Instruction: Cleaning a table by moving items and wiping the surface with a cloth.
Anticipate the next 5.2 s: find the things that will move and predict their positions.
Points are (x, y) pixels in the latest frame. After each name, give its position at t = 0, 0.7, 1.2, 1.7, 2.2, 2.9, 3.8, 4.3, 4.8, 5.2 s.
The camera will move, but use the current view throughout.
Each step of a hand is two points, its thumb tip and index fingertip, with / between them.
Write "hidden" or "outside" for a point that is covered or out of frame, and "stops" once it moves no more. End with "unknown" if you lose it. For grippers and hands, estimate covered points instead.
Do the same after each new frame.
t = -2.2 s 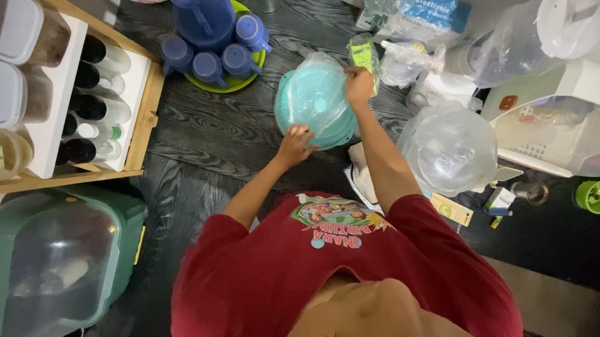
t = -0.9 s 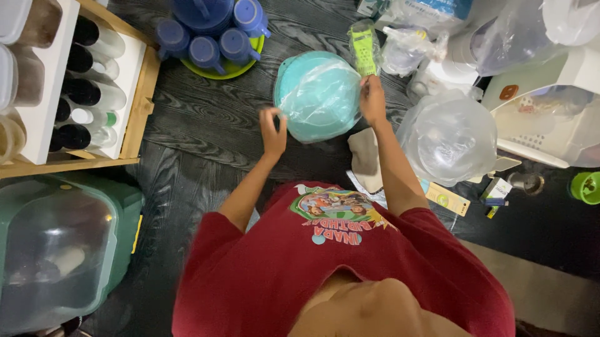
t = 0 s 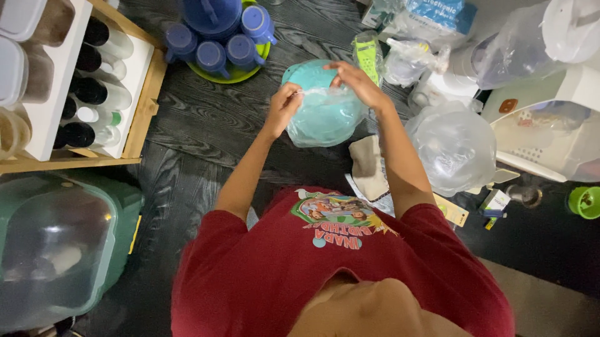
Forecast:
clear plastic wrapping bag: (324, 114) (315, 109) (313, 102) (311, 102) (311, 106) (312, 119) (322, 117) stops
left hand: (301, 94)/(303, 94) (295, 82)/(288, 82) (280, 69)/(275, 71) (279, 68)/(274, 70) (279, 72)/(275, 74) (269, 124)/(268, 120) (283, 136)/(281, 140) (291, 146)/(285, 145) (288, 149)/(280, 140) (288, 148)/(280, 138)
right hand: (337, 69)/(324, 66) (352, 87)/(353, 85) (339, 66)/(338, 64) (334, 63)/(338, 62) (337, 70)/(340, 70) (357, 107)/(356, 106) (362, 128)/(364, 124) (356, 128)/(358, 126) (359, 131)/(359, 127) (357, 127)/(357, 112)

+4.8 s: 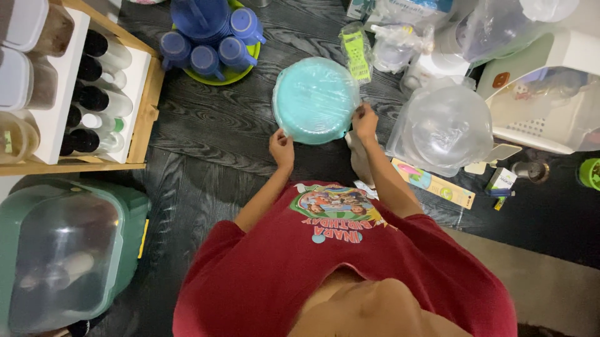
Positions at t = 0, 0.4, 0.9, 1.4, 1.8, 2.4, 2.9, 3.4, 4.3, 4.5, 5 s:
clear plastic wrapping bag: (316, 101) (316, 98) (318, 102) (320, 102) (322, 105) (322, 98) (325, 93) (332, 89) (344, 101) (344, 101) hidden
translucent round plastic bowl: (447, 124) (447, 124) (447, 124) (447, 124) (447, 124) (447, 124) (447, 124) (447, 124) (447, 124) (457, 120) (369, 75)
left hand: (290, 135)/(282, 127) (290, 134)/(280, 124) (286, 97)/(281, 82) (298, 81)/(300, 64) (298, 87)/(297, 72) (306, 119)/(278, 84) (319, 138)/(285, 90) (327, 133)/(290, 91) (414, 106)/(408, 95) (427, 107)/(419, 101) (331, 88)/(318, 70)
right hand: (357, 111)/(357, 106) (355, 107)/(353, 92) (348, 79)/(346, 72) (345, 70)/(346, 60) (337, 75)/(340, 63) (348, 87)/(359, 67) (333, 128)/(366, 77) (337, 133)/(364, 79) (509, 152)/(505, 143) (496, 146)/(494, 138) (413, 86)/(416, 81)

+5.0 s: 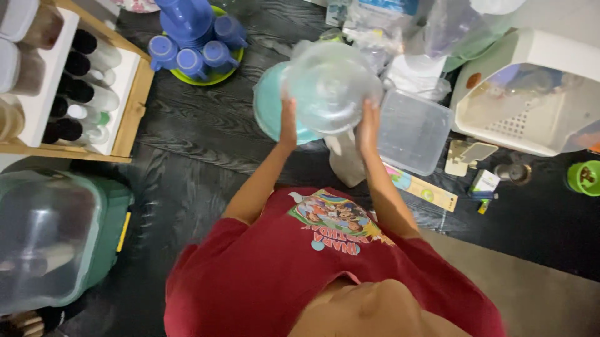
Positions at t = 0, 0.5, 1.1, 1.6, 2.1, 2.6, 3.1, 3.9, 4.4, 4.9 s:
teal round plastic container: (279, 105) (279, 105) (292, 114) (291, 108) (283, 72) (282, 50) stops
translucent round plastic bowl: (331, 86) (281, 77) (287, 89) (283, 80) (276, 34) (276, 4) (274, 5) (276, 14) stops
lime green grater in plastic wrap: (335, 66) (335, 66) (335, 66) (335, 66) (335, 66) (335, 66) (335, 66) (321, 104) (334, 126) (372, 140)
left hand: (294, 98)/(283, 81) (251, 85)/(241, 72) (250, 109)/(245, 110) (254, 107)/(240, 103) (250, 65)/(237, 65) (250, 37)/(238, 39) (248, 41)/(239, 47) (313, 107)/(309, 108) (326, 126)/(329, 122) (358, 151)/(358, 141)
right hand: (368, 95)/(375, 91) (314, 78)/(327, 75) (328, 107)/(324, 103) (323, 98)/(319, 101) (316, 59)/(316, 57) (319, 36)/(315, 34) (313, 34)/(314, 33) (307, 119)/(327, 109) (340, 135)/(333, 135) (378, 153)/(375, 147)

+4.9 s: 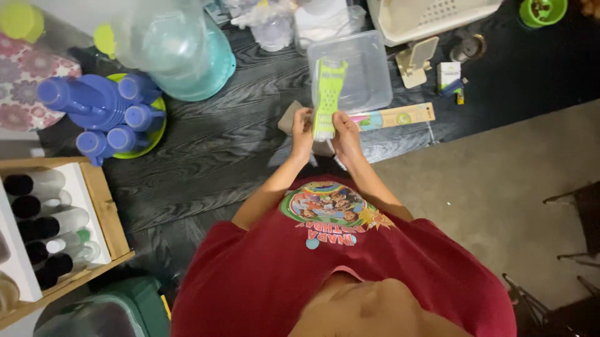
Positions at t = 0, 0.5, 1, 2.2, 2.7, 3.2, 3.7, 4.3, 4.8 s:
teal round plastic container: (192, 64) (192, 64) (192, 64) (192, 64) (192, 64) (192, 64) (192, 64) (192, 64) (181, 55)
translucent round plastic bowl: (161, 39) (161, 39) (161, 39) (161, 39) (161, 39) (161, 39) (161, 39) (161, 39) (145, 17)
clear square plastic container: (356, 72) (356, 72) (356, 72) (346, 76) (289, 46) outside outside outside outside
lime green grater in plastic wrap: (328, 98) (371, 93) (387, 97) (404, 109) stops
left hand: (317, 119)/(312, 109) (335, 114)/(349, 115) (391, 120)/(387, 118) (317, 108)/(313, 106) (248, 103)/(243, 95) (31, 25)/(40, 18) outside (106, 57)/(97, 61) (128, 48)/(120, 61)
right hand: (334, 113)/(329, 108) (370, 110)/(373, 104) (397, 113)/(391, 110) (385, 99)/(387, 97) (331, 92)/(337, 79) outside outside (188, 34)/(202, 20) (163, 32)/(194, 32)

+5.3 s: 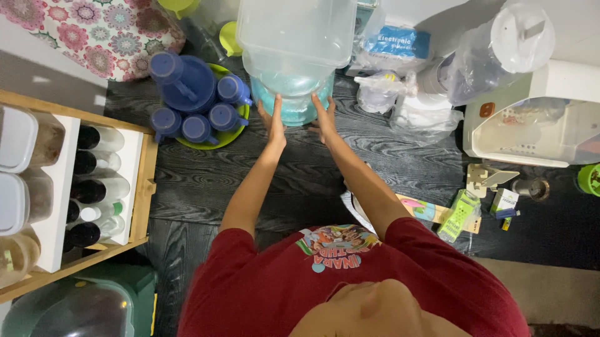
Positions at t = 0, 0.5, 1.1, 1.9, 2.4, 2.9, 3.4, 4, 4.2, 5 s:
lime green grater in plastic wrap: (458, 216) (458, 216) (458, 216) (457, 207) (420, 184) (392, 165) (344, 148) (324, 135) (330, 134) (337, 121)
small utensil in clear plastic bag: (384, 83) (384, 83) (384, 83) (384, 83) (384, 83) (384, 83) (384, 83) (392, 88) (394, 90) (407, 124)
knife in long cardboard package: (434, 213) (434, 213) (434, 213) (454, 214) (457, 222) stops
left hand: (280, 94)/(260, 99) (279, 94)/(259, 101) (351, 176)/(352, 178) (436, 215)/(440, 207) (432, 197)/(426, 195) (410, 182)/(403, 166) (348, 155)/(342, 153) (329, 141)/(323, 142) (335, 138)/(326, 144) (343, 126)/(329, 132)
right hand: (312, 91)/(330, 95) (316, 89)/(330, 94) (406, 189)/(407, 186) (451, 220)/(472, 224) (456, 215)/(481, 210) (411, 171)/(410, 164) (357, 155)/(361, 145) (414, 98)/(408, 104) (421, 89)/(413, 102) (420, 113)/(410, 116)

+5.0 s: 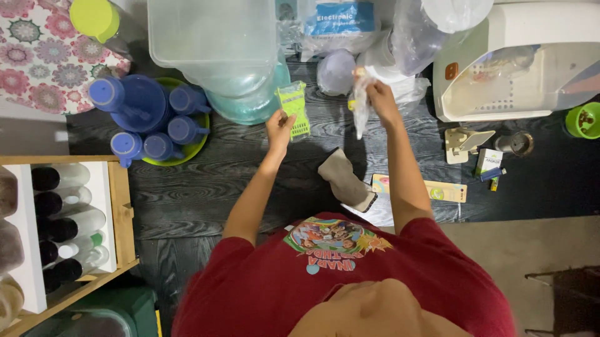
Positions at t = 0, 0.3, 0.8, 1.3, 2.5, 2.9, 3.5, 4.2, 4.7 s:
lime green grater in plastic wrap: (294, 110) (302, 93) (310, 74) (313, 68) (292, 65) (292, 65) (292, 65) hidden hidden
small utensil in clear plastic bag: (361, 98) (337, 64) (335, 57) hidden (330, 68) (330, 68) (330, 68) hidden hidden
knife in long cardboard package: (427, 189) (427, 189) (427, 189) (427, 189) (427, 189) (427, 189) (430, 165) (290, 47) (281, 28)
left hand: (294, 114)/(280, 122) (303, 99)/(294, 107) (310, 79)/(309, 74) (310, 74)/(310, 64) (337, 147)/(338, 144) (384, 200)/(388, 175) (386, 190)/(387, 161) (298, 78)/(283, 68) (292, 80)/(276, 63)
right hand: (367, 85)/(358, 90) (345, 55)/(353, 61) (347, 51)/(347, 45) (324, 53)/(323, 41) (399, 166)/(411, 161) (404, 192)/(409, 194) (413, 175)/(418, 172) (300, 43)/(300, 39) (299, 28)/(299, 25)

